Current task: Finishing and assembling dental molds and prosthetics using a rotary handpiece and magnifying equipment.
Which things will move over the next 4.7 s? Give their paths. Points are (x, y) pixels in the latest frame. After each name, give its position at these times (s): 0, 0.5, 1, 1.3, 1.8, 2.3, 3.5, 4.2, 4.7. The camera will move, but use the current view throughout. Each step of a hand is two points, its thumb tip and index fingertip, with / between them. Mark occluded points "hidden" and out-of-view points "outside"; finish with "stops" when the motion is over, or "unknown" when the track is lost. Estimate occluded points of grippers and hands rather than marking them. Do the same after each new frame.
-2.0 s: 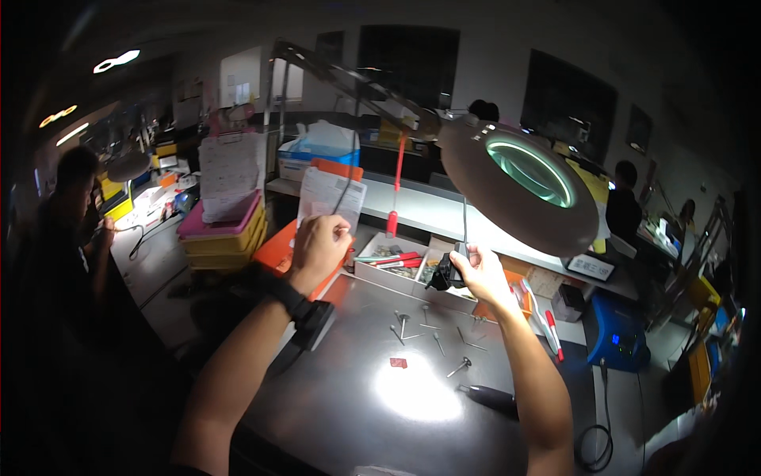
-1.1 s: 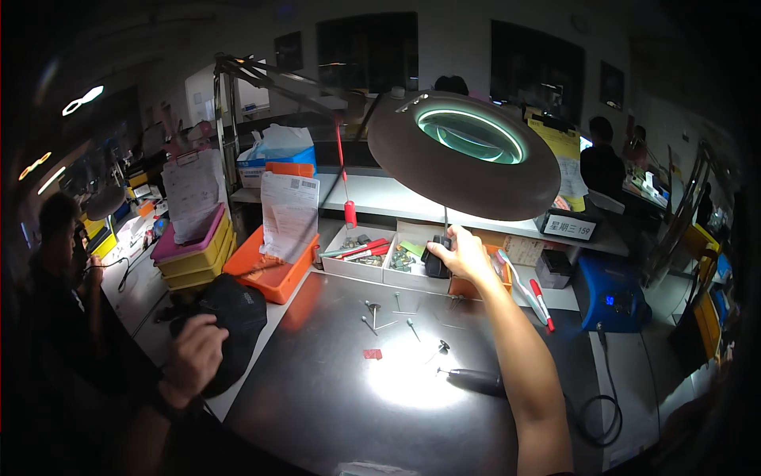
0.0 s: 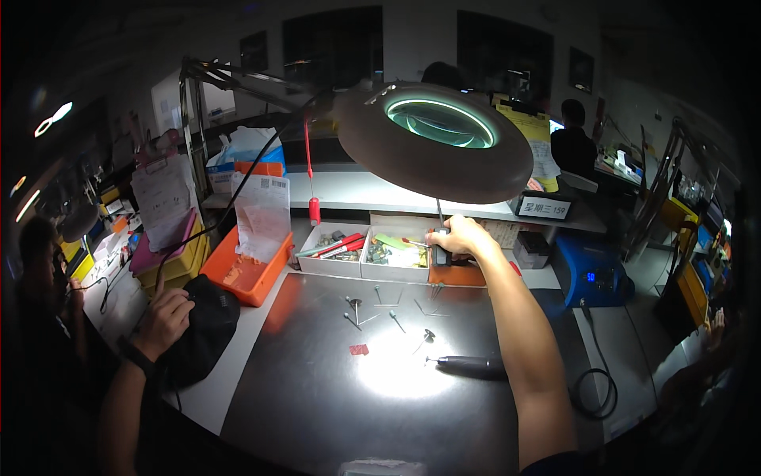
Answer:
long black cable: (232, 205) (285, 251) (281, 253) (312, 280) stops
left hand: (184, 312)/(189, 306) (220, 339)/(226, 333) (241, 342)/(243, 338) (274, 368)/(279, 363) (427, 321)/(428, 320) (434, 326)/(437, 322) (392, 334)/(390, 332) (382, 314)/(376, 304) (438, 346)/(449, 339)
right hand: (424, 239)/(445, 229) (428, 235)/(449, 237) (427, 229)/(444, 235) (426, 231)/(444, 239) (463, 251)/(473, 253) (352, 462)/(315, 457) (355, 457)/(332, 408) (314, 416)/(302, 377) (434, 391)/(435, 387)

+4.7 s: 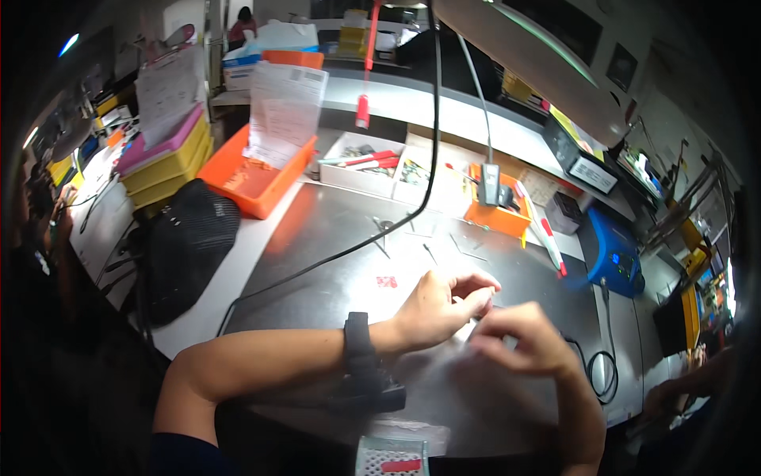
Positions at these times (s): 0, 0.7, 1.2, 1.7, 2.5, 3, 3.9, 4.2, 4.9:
orange tray with paper forms: (258, 170) (258, 170) (258, 170) (258, 170) (260, 162) (263, 174) (646, 400) (666, 364) (626, 362)
small orange dental die: hidden (456, 319) (457, 346) (456, 329) hidden hidden hidden hidden hidden
left hand: (489, 295)/(497, 289) (448, 324)/(461, 316) (451, 350)/(465, 344) (457, 337)/(466, 331) (456, 389)/(481, 365) (464, 392)/(472, 387) (436, 385)/(449, 379) (433, 385)/(444, 380) (435, 393)/(448, 386)
right hand: (476, 347)/(476, 342) (498, 330)/(503, 309) (461, 379)/(469, 354) (465, 363)/(469, 343) (280, 199)/(296, 191) (341, 202)/(351, 190) (634, 436)/(648, 418) (646, 401)/(654, 393) (606, 414)/(618, 404)

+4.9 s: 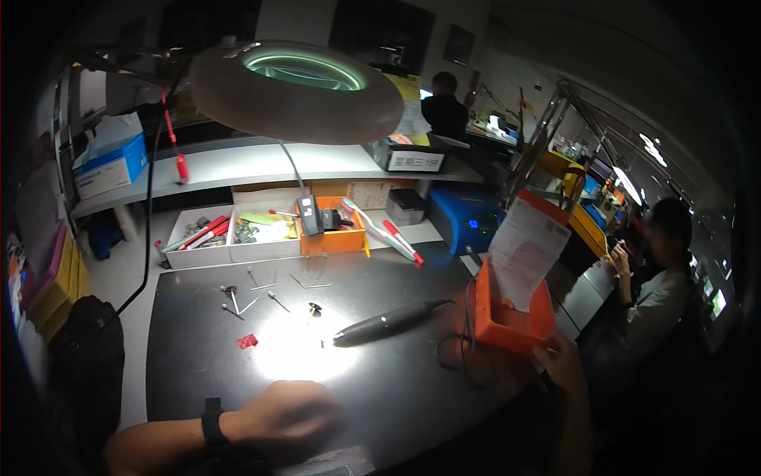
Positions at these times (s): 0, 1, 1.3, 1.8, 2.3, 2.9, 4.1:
orange tray with paper forms: (514, 309) (498, 312) (498, 312) (524, 251) (418, 161) (411, 155) (411, 155)
black labeled bin with yellow papers: (410, 155) (329, 154) (316, 152) stops
left hand: (332, 420)/(340, 410) (347, 421)/(354, 410) (325, 414)/(333, 403) (318, 340)/(317, 330) (290, 322)/(288, 314) (294, 328)/(293, 325) (300, 330)/(297, 322)
right hand: (534, 354)/(541, 340) (328, 171)/(343, 146) (448, 283)/(448, 240) (547, 287)/(558, 262) (436, 171)/(446, 149) (310, 222)/(328, 202) (308, 199)/(325, 208)

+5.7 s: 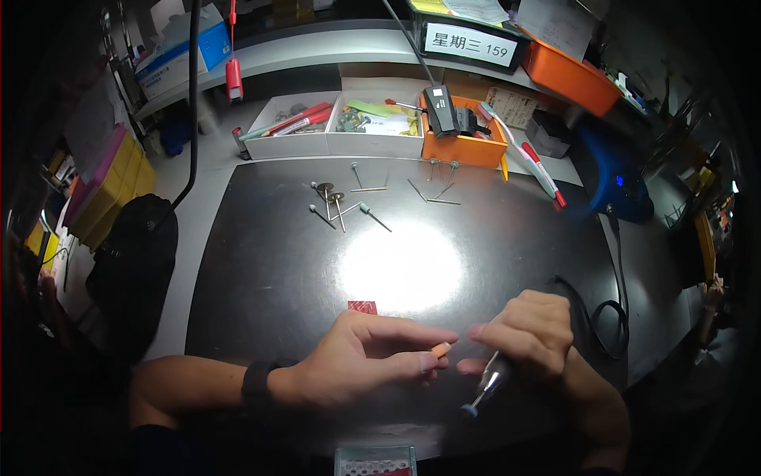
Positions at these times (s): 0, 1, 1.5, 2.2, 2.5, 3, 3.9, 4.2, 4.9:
orange tray with paper forms: (571, 77) (571, 77) (571, 77) (571, 77) (571, 77) (580, 93) (646, 314) (631, 293) (652, 303)
black rotary handpiece: (499, 367) (498, 315) (505, 289) (499, 298) (480, 285) (488, 282) (488, 282) (488, 282) (504, 261)
small orange dental die: (440, 350) (441, 348) (454, 370) (432, 386) (429, 392) (441, 400) (419, 395) (420, 398) (431, 335)
left hand: (427, 362)/(450, 336) (422, 357)/(430, 339) (444, 387)/(462, 360) (418, 395)/(438, 378) (420, 399)/(439, 384) (425, 404)/(444, 390) (412, 401)/(429, 383) (410, 406)/(429, 391) (417, 344)/(431, 327)
right hand: (461, 348)/(475, 316) (475, 312)/(479, 286) (488, 298)/(490, 263) (555, 281)/(563, 236) (501, 312)/(503, 277) (597, 105)/(611, 107) (645, 363)/(655, 357) (636, 348)/(645, 337) (480, 266)/(482, 234)

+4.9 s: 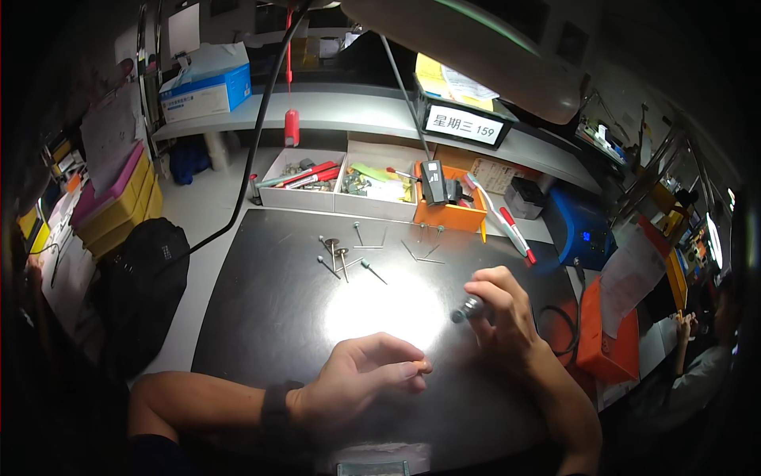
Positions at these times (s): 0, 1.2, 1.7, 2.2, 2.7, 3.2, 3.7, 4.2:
black rotary handpiece: (479, 308) (444, 391) (472, 329) (648, 363) (609, 310) (446, 337) (472, 379) (472, 384)
small orange dental die: (421, 365) (409, 375) (407, 375) (429, 403) (423, 398) (424, 390) (425, 381) (427, 383)
left hand: (410, 373)/(421, 359) (398, 378)/(409, 365) (397, 380)/(409, 364) (415, 406)/(430, 390) (417, 407)/(429, 394) (403, 367)/(412, 356) (412, 387)/(422, 373) (413, 391)/(419, 377)
right hand: (459, 313)/(462, 287) (441, 378)/(450, 368) (462, 334)/(482, 300) (616, 354)/(628, 339) (601, 314)/(615, 307) (447, 336)/(448, 313) (435, 388)/(472, 371) (432, 390)/(475, 375)

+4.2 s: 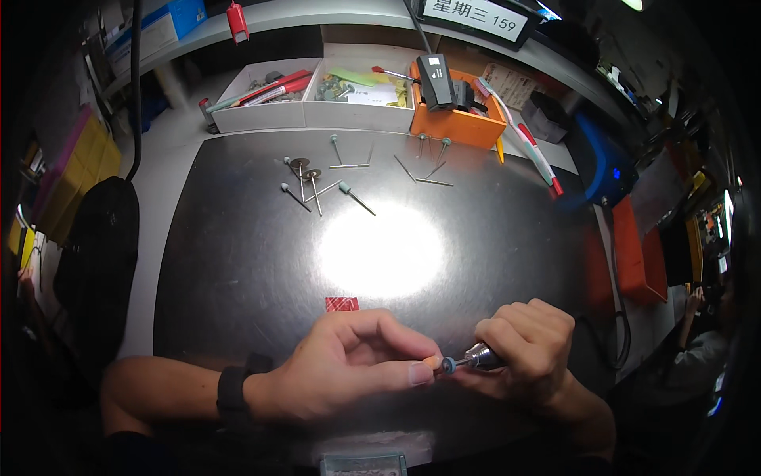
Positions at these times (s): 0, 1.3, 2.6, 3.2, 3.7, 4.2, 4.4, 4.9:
black rotary handpiece: (489, 355) (486, 362) (486, 365) (485, 414) (486, 413) (486, 416) (496, 363) (488, 360)
left hand: (414, 374)/(421, 355) (418, 378)/(425, 358) (415, 388)/(436, 360) (418, 379)/(439, 362) (415, 381)/(440, 363) (419, 390)/(439, 364) (416, 384)/(433, 358) (416, 378)/(429, 359)
right hand: (439, 365)/(495, 347) (438, 371)/(495, 353) (439, 374)/(501, 358) (451, 373)/(462, 359) (452, 373)/(458, 355) (449, 375)/(462, 360) (448, 368)/(488, 348) (447, 367)/(497, 354)

